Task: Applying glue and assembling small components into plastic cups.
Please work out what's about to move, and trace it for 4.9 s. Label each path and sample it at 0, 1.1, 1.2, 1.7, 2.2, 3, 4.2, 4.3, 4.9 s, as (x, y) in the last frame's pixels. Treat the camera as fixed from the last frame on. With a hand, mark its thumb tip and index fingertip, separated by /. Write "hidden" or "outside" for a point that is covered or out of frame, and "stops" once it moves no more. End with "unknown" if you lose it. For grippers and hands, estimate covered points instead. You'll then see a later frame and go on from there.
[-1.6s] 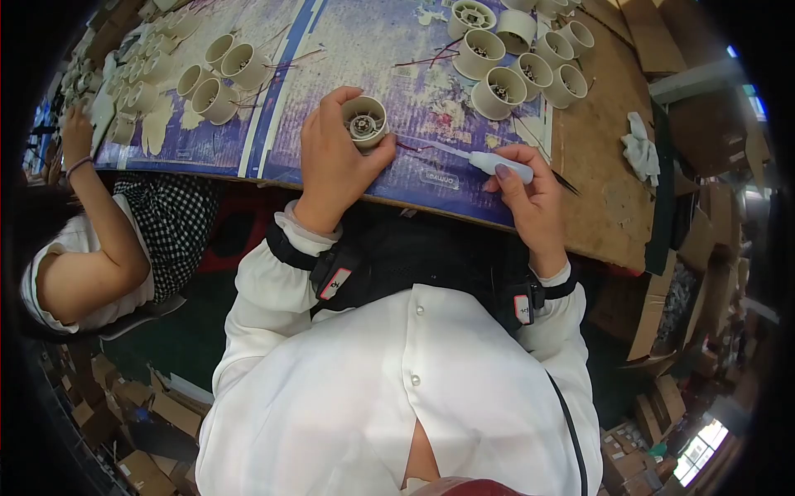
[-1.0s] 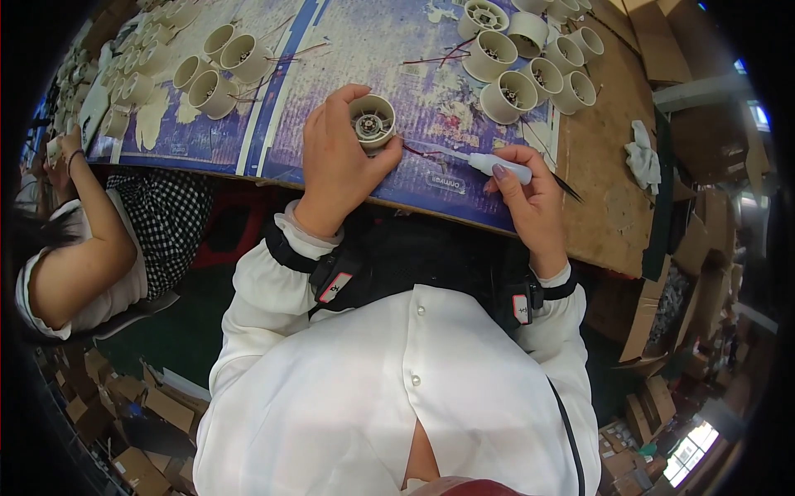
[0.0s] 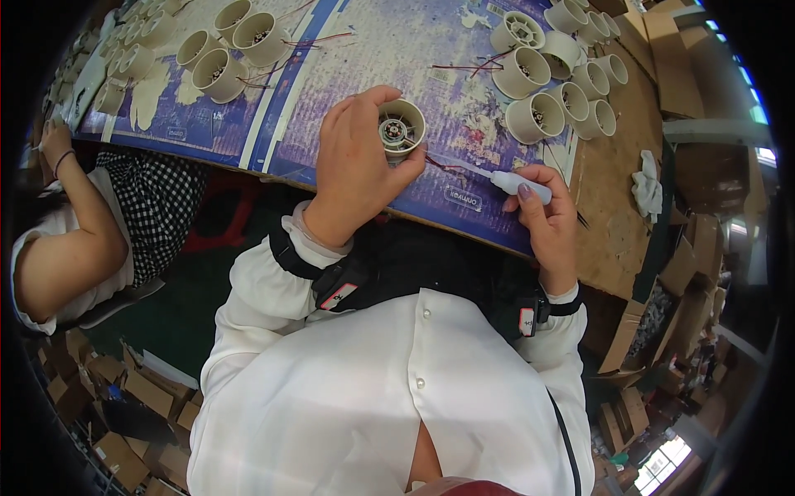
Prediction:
white glue bottle with long nozzle: (519, 186) (525, 189) (526, 189) (528, 190) (529, 189) (524, 187) (567, 193) (567, 193) (536, 193)
right hand: (523, 185)/(516, 172) (532, 178)/(523, 175) (534, 179)/(525, 176) (535, 179)/(528, 176) (537, 179)/(530, 176) (528, 176)/(525, 175) (584, 187)/(555, 172) (585, 188)/(555, 169) (550, 192)/(530, 170)

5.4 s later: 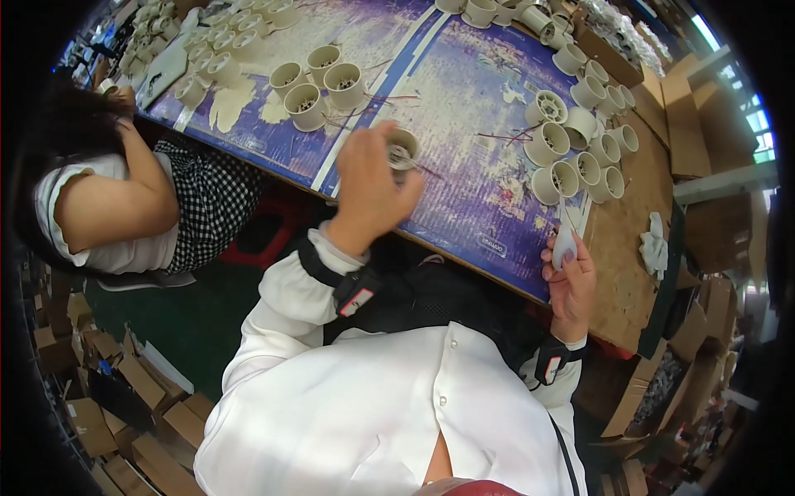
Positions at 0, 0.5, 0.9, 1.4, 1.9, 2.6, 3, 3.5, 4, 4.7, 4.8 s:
cream plastic cup with wired insert: (399, 151) (339, 121) stops
white glue bottle with long nozzle: (565, 246) (620, 242) stops
cream plastic cup with wired insert: (555, 184) (555, 184) (555, 184) (542, 176) (447, 192) (447, 198) (451, 202) (453, 205) (449, 202) (438, 187) (439, 186)
left hand: (409, 172)/(396, 125) (356, 136)/(347, 94) (414, 164)/(419, 125) (438, 196)/(449, 155) (456, 216)/(457, 156) (453, 218)/(458, 175) (455, 221)/(466, 183) (455, 223)/(466, 186) (453, 220)/(460, 182) (441, 207)/(453, 164) (441, 206)/(453, 164)
right hand: (566, 253)/(560, 226) (605, 241)/(618, 224) (621, 253)/(644, 245) (535, 194)/(539, 178) (502, 220)/(510, 201) (482, 221)/(482, 214) (478, 220)/(480, 210) (477, 221)/(480, 213) (474, 221)/(475, 214) (468, 224)/(474, 205) (464, 224)/(472, 205)

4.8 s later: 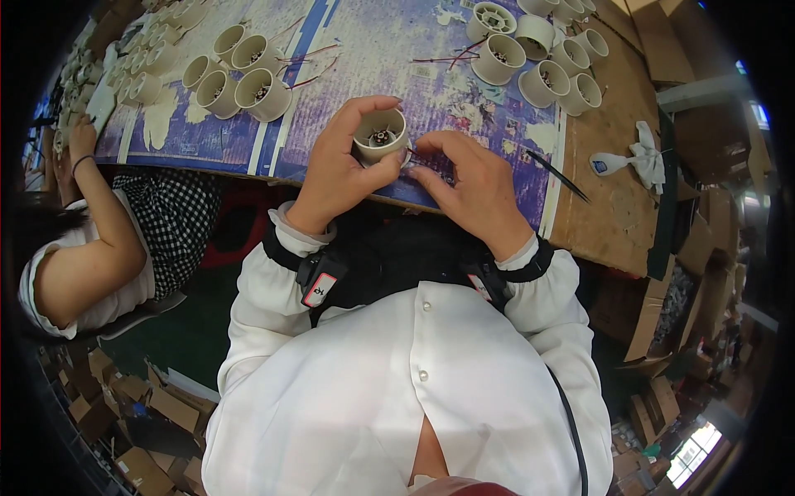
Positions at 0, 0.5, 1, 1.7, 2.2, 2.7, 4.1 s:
dark teal tweezers: (556, 174) (556, 174) (556, 174) (556, 174) (556, 174) (557, 172) (455, 113)
left hand: (390, 155)/(392, 105) (392, 145)/(381, 96) (386, 136)/(368, 90) (388, 152)/(386, 110) (403, 153)/(383, 128) (407, 147)/(382, 110) unknown
right hand: (422, 168)/(425, 145) (433, 160)/(431, 147) (436, 164)/(437, 146) (426, 167)/(415, 155) (440, 178)/(425, 165) (564, 180)/(562, 164) (425, 128)/(428, 115)

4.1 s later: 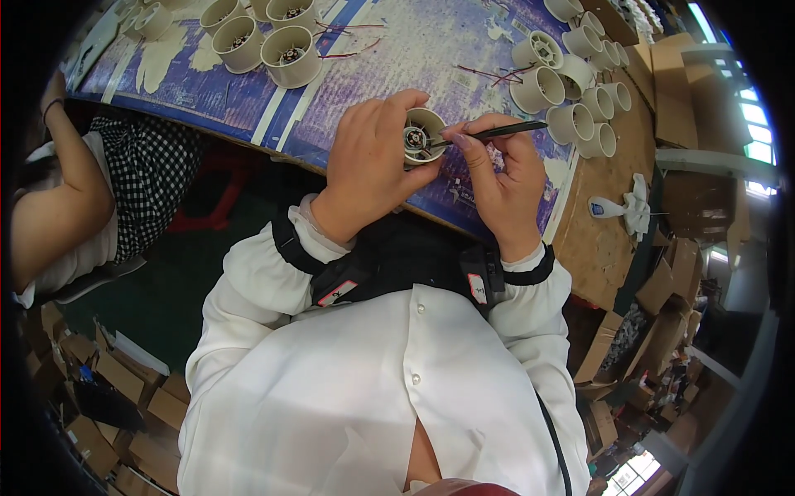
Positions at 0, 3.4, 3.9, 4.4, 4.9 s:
white glue bottle with long nozzle: (605, 208) (605, 208) (605, 208) (605, 208) (605, 190)
cream plastic cup with wired insert: hidden (418, 136) (428, 84) (396, 86) (394, 85)
dark teal tweezers: (492, 133) (478, 133) (533, 154) (528, 162) (528, 162)
right hand: (459, 140)/(466, 128) (452, 142)/(453, 130) (544, 167)/(547, 152) (619, 235)/(628, 231) (588, 184)/(597, 173)

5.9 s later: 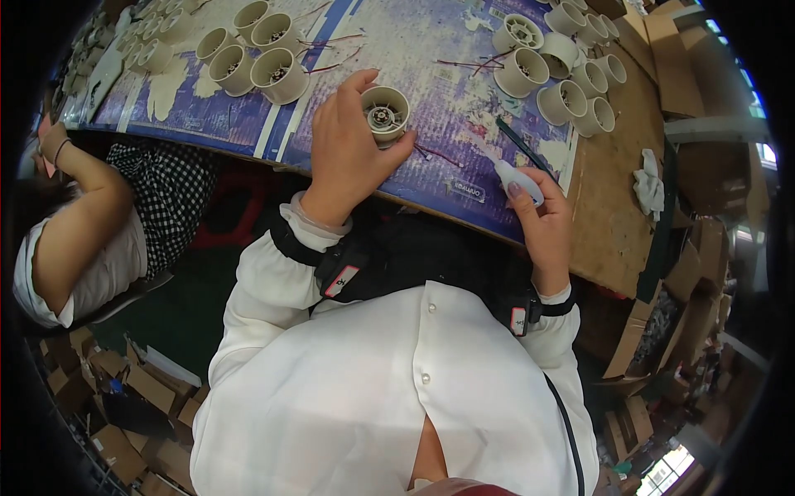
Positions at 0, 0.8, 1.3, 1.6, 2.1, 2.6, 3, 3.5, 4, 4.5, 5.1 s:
white glue bottle with long nozzle: (518, 182) (500, 188) (499, 179) (500, 175) (507, 172) (511, 184) (508, 193) (504, 199) (508, 195) (592, 182) (609, 184)
cream plastic cup with wired insert: (384, 113) (385, 114) (391, 117) (392, 117) (395, 117) (395, 118) (394, 118) (394, 118) (395, 118) (390, 117) (297, 82)
right hand: (511, 185)/(508, 170) (489, 192)/(493, 179) (495, 182)/(493, 162) (500, 177)/(497, 154) (495, 196)/(504, 153) (493, 207)/(506, 162) (490, 213)/(504, 169) (490, 219)/(500, 177) (495, 215)/(506, 173) (599, 194)/(584, 159) (597, 186)/(607, 169)

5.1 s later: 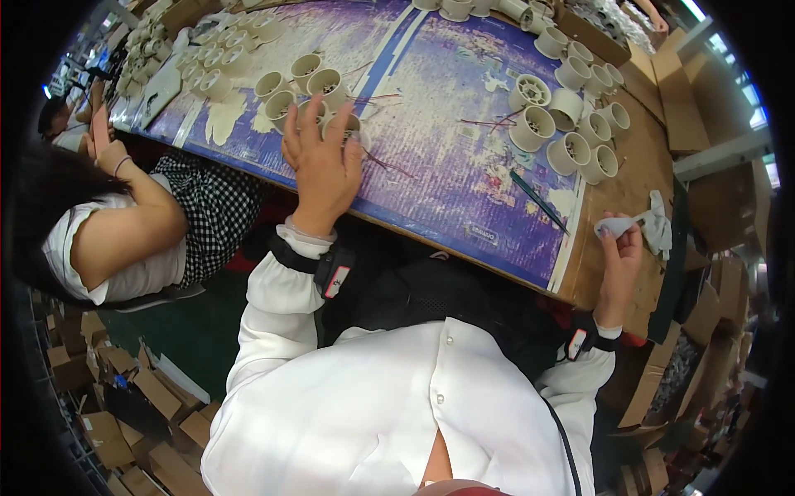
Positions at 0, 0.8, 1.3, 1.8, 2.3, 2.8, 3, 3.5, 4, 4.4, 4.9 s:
cream plastic cup with wired insert: (345, 131) (331, 114) stops
cream plastic cup with wired insert: (532, 129) (532, 129) (473, 147) (432, 178) (435, 185) (437, 193) (433, 200) (434, 190) (432, 189) (417, 175) (414, 174)
left hand: (354, 139)/(348, 105) (399, 154)/(387, 121) (392, 156)/(383, 123) (431, 194)/(438, 149) (444, 206)/(439, 154) (441, 209)/(443, 166) (438, 212)/(444, 172) (441, 205)/(439, 165) (441, 206)/(438, 165) (431, 189)/(423, 144) (425, 180)/(418, 138)
right hand: (605, 231)/(614, 214) (616, 233)/(649, 219) (495, 164)/(487, 143) (478, 200)/(478, 185) (464, 203)/(467, 194) (468, 201)/(470, 196) (467, 203)/(468, 197) (472, 200)/(473, 187) (459, 206)/(460, 198) (454, 206)/(456, 197) (450, 201)/(451, 186)

